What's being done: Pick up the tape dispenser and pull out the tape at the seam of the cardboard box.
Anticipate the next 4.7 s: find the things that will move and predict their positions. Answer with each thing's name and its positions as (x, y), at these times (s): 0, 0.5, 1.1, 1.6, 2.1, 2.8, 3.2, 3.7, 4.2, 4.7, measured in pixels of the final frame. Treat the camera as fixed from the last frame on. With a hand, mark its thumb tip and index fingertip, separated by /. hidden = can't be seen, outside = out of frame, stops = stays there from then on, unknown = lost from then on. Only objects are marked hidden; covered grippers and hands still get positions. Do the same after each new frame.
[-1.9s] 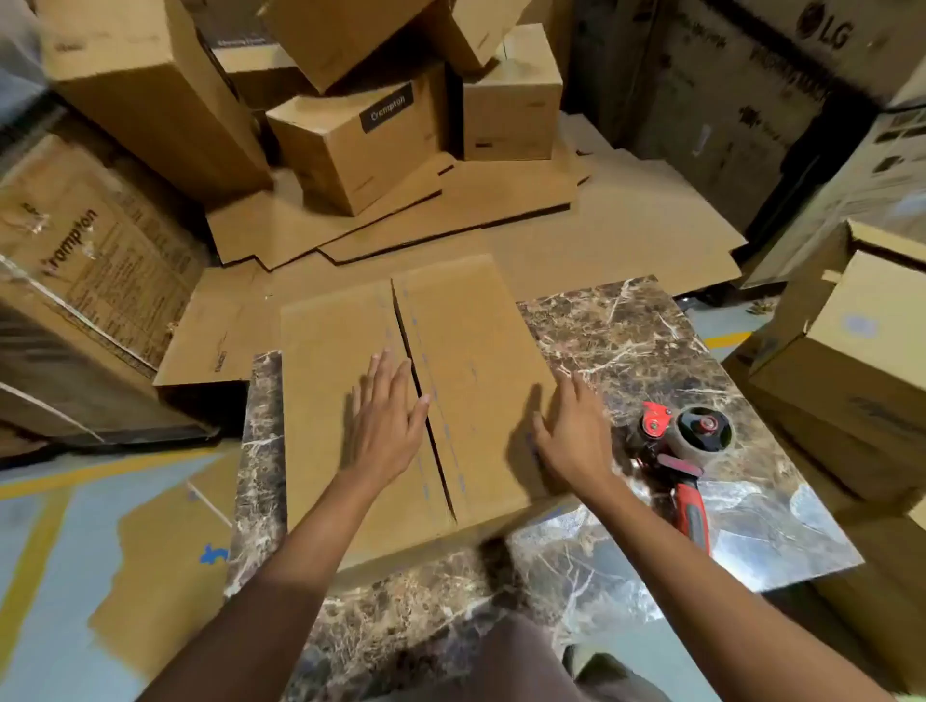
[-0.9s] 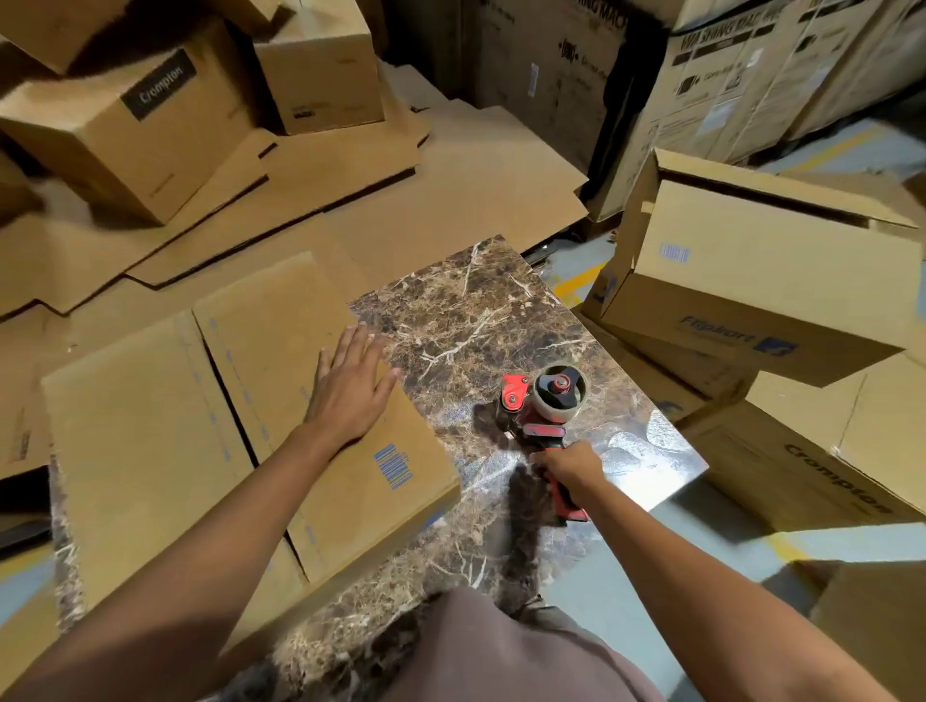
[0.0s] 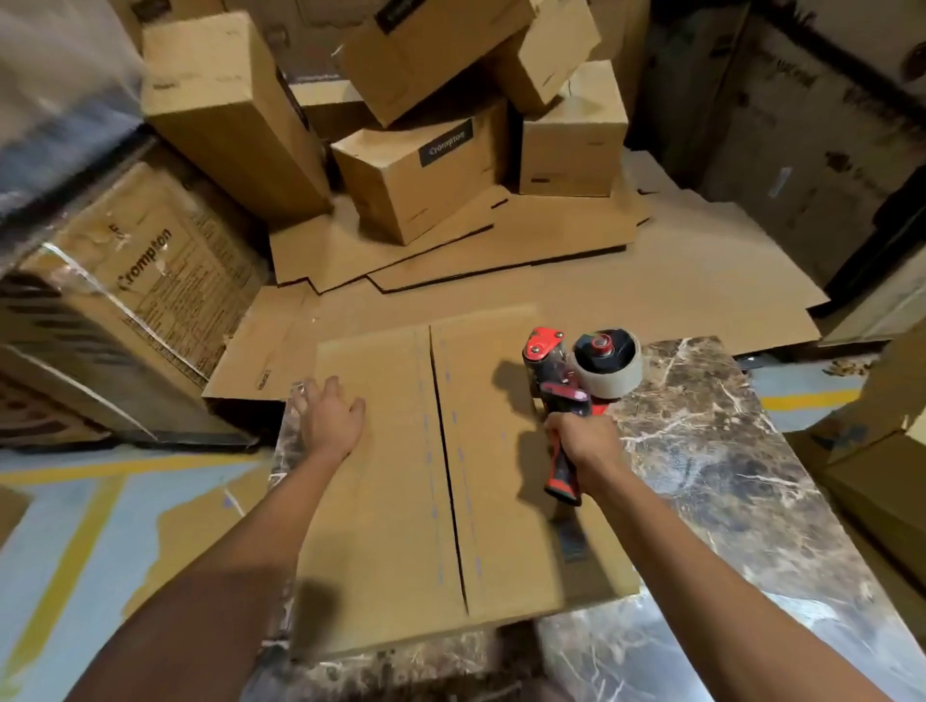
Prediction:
brown cardboard box with blue barcode: (451, 470) (467, 485) (489, 486) (499, 525) (496, 538) stops
red and black tape dispenser: (576, 384) (524, 353) (498, 356) (462, 385) (371, 410) (349, 424) (340, 431) (349, 454) (347, 473) (346, 470)
left hand: (359, 399)/(334, 383) (361, 472)/(297, 445) (364, 443)/(327, 391) (350, 544)/(301, 562) (330, 436)/(371, 444) (317, 454)/(344, 456) (325, 458)/(340, 468) (309, 477)/(318, 484) (343, 493)/(326, 479) (335, 521)/(349, 508)
right hand: (546, 425)/(550, 433) (531, 398)/(548, 406) (520, 397)/(538, 400) (495, 417)/(509, 409) (413, 437)/(448, 435) (398, 451)/(426, 452) (392, 458)/(410, 457) (375, 487)/(413, 480) (398, 491)/(415, 486) (401, 488)/(415, 482)

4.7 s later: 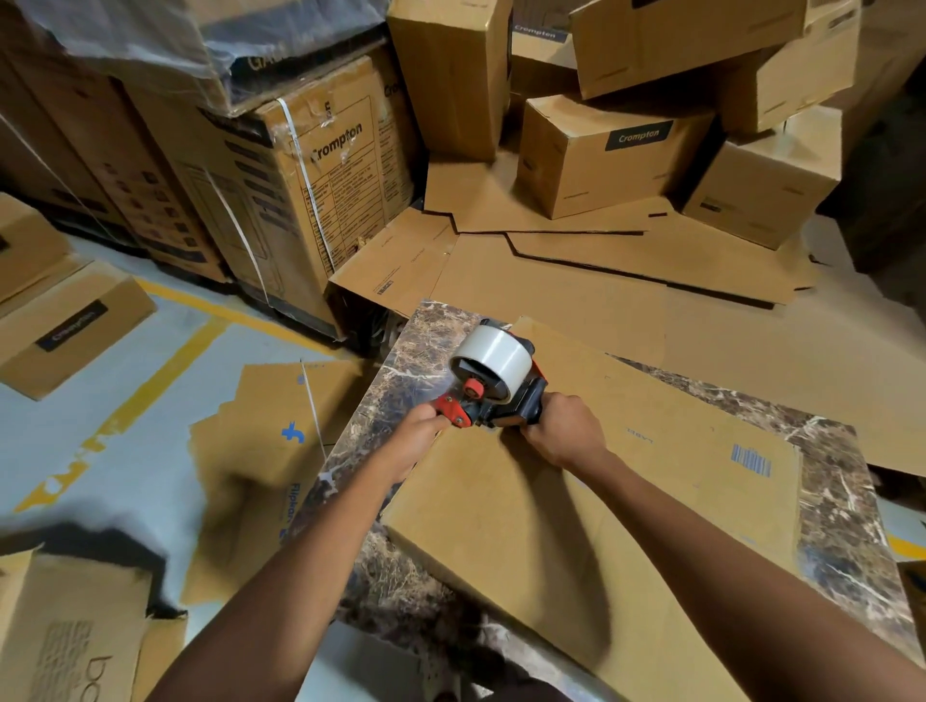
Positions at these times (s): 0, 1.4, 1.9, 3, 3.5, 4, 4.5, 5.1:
brown cardboard box with blue barcode: (605, 504) (599, 509) (609, 508) (583, 491) (566, 479) (551, 473) stops
red and black tape dispenser: (492, 381) (614, 446) (618, 451) (787, 539) (799, 544) (869, 582) (916, 623) outside
left hand: (452, 421)/(466, 416) (501, 438)/(512, 393) (554, 467)/(554, 414) (651, 532)/(646, 461) (738, 599)/(738, 521) (818, 651)/(798, 541) (834, 660)/(794, 541) (845, 581)/(855, 571)
right hand: (524, 419)/(535, 420) (631, 486)/(659, 485) (648, 493)/(677, 488) (847, 590)/(880, 598) (872, 601)/(896, 605) outside outside outside

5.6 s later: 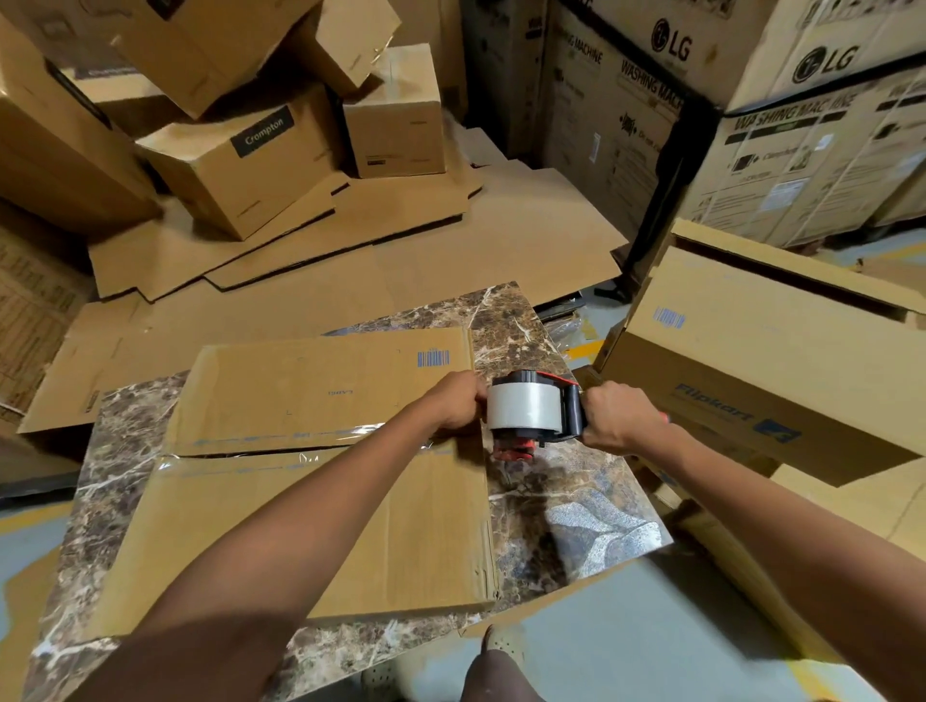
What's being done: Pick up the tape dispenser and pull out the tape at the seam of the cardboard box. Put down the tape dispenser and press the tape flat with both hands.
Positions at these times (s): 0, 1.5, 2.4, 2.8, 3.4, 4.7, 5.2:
brown cardboard box with blue barcode: (311, 470) (311, 470) (311, 470) (311, 470) (311, 470) (344, 469) (332, 463)
red and black tape dispenser: (531, 412) (536, 403) (562, 400) (550, 433) stops
left hand: (464, 402)/(482, 404) (490, 428)/(484, 404) (495, 430)/(498, 432) (499, 424)/(493, 425) (498, 394)/(500, 386) (417, 414)/(417, 377) (415, 436)/(420, 391)
right hand: (578, 423)/(597, 420) (569, 427)/(599, 424) (575, 446)/(586, 451) (533, 470)/(537, 470) (542, 431)/(564, 447) (434, 416)/(483, 387) (437, 396)/(474, 384)

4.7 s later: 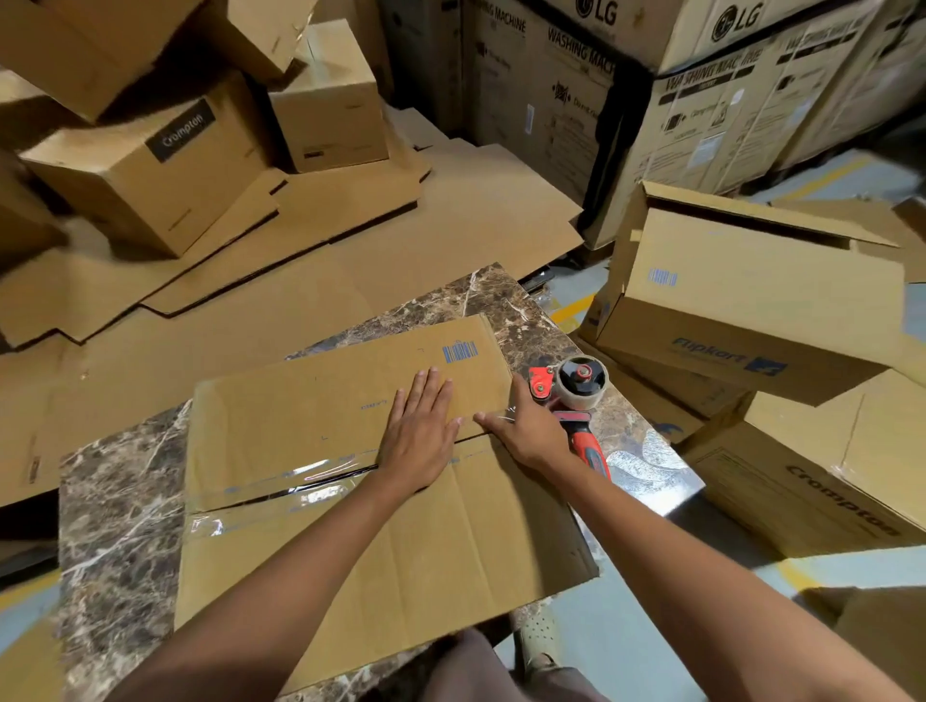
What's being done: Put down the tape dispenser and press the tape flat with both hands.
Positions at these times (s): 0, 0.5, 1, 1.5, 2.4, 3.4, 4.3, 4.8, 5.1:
brown cardboard box with blue barcode: (376, 485) (368, 482) (334, 481) (329, 481) (301, 495) stops
left hand: (457, 414)/(446, 375) (469, 436)/(456, 389) (413, 451)/(391, 397) (413, 456)/(392, 398) (356, 512)/(357, 448) (308, 517)/(289, 463) (186, 542)/(155, 509) (163, 545)/(130, 523) (164, 541)/(160, 521)
right hand: (475, 412)/(512, 374) (475, 392)/(502, 372) (445, 381)/(463, 367) (443, 398)/(443, 364) (388, 417)/(436, 367) (341, 484)/(361, 434) (241, 531)/(241, 500) (170, 560)/(171, 518) (178, 569)/(184, 508)

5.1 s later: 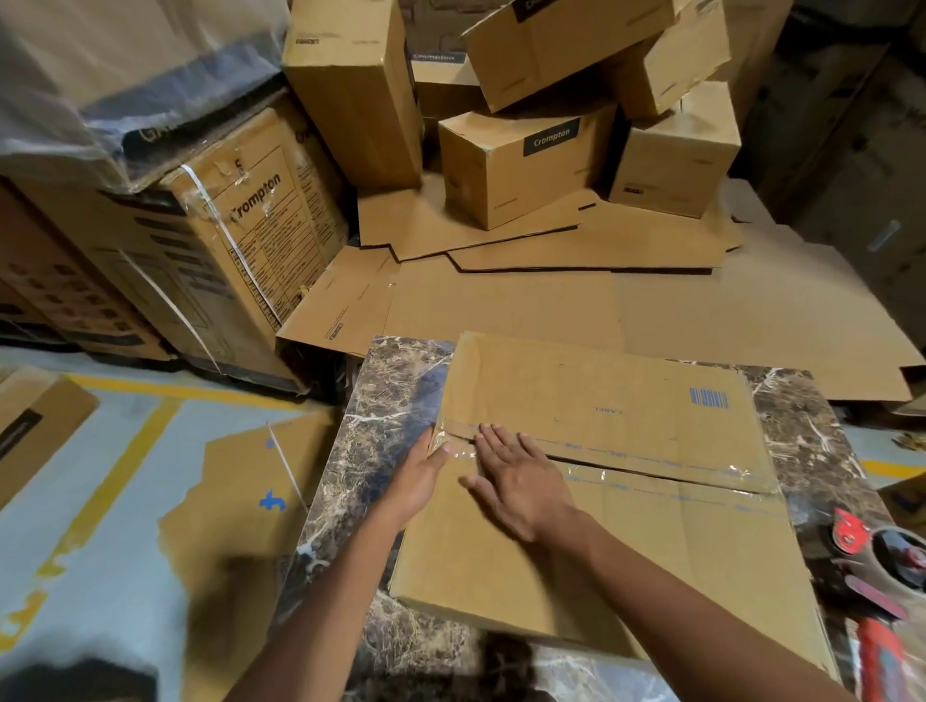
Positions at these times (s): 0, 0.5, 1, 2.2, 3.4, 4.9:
brown cardboard box with blue barcode: (600, 481) (600, 481) (600, 481) (602, 477) (624, 492) (563, 443)
left hand: (454, 444)/(447, 425) (484, 471)/(476, 423) (523, 469)/(519, 419) (652, 502)/(645, 445) (663, 516)/(649, 457) (436, 506)/(454, 433)
right hand: (469, 474)/(478, 428) (499, 478)/(519, 430) (542, 435)/(577, 405) (682, 468)/(752, 442) (724, 477)/(767, 489) (485, 477)/(514, 430)

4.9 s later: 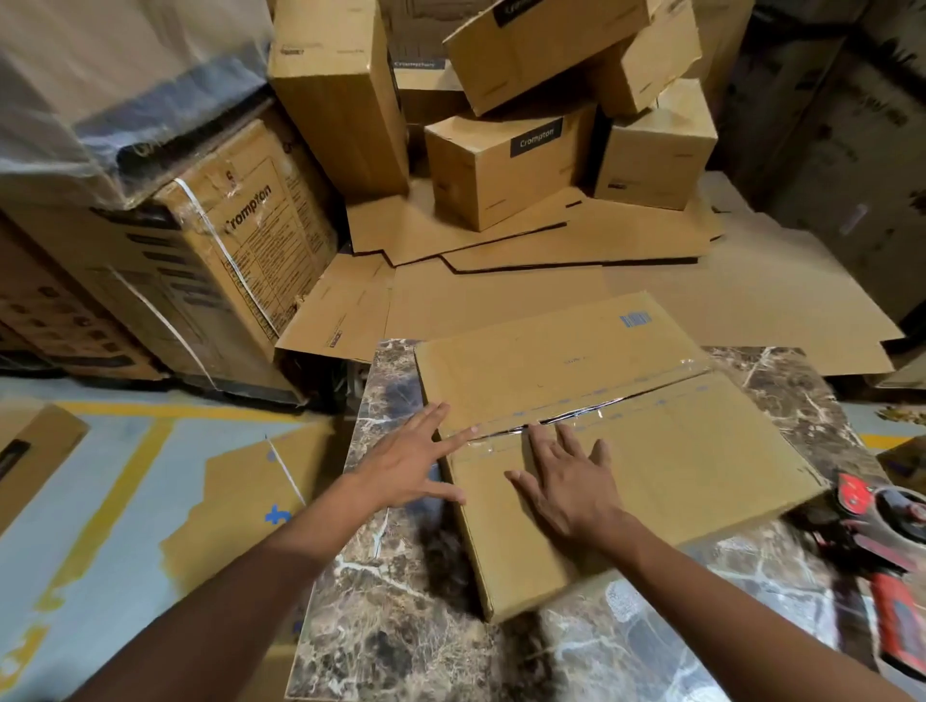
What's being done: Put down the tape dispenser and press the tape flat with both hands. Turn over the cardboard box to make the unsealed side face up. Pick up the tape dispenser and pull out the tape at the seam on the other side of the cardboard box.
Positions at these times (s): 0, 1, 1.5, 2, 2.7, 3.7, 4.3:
brown cardboard box with blue barcode: (586, 427) (603, 404) (630, 387) (654, 393) (659, 403) stops
red and black tape dispenser: (883, 538) (883, 538) (883, 538) (883, 538) (873, 544) (802, 396) (602, 416)
left hand: (467, 497)/(477, 425) (526, 486)/(502, 449) (618, 501)/(588, 453) (691, 481)/(636, 471) (777, 488)/(749, 431) (707, 379)/(706, 394) (536, 444)/(575, 450)
right hand: (513, 465)/(535, 419) (568, 467)/(571, 471) (640, 495)/(653, 461) (707, 503)/(717, 474) (864, 575)/(891, 598) (827, 458)/(858, 470) (667, 469)/(672, 469)

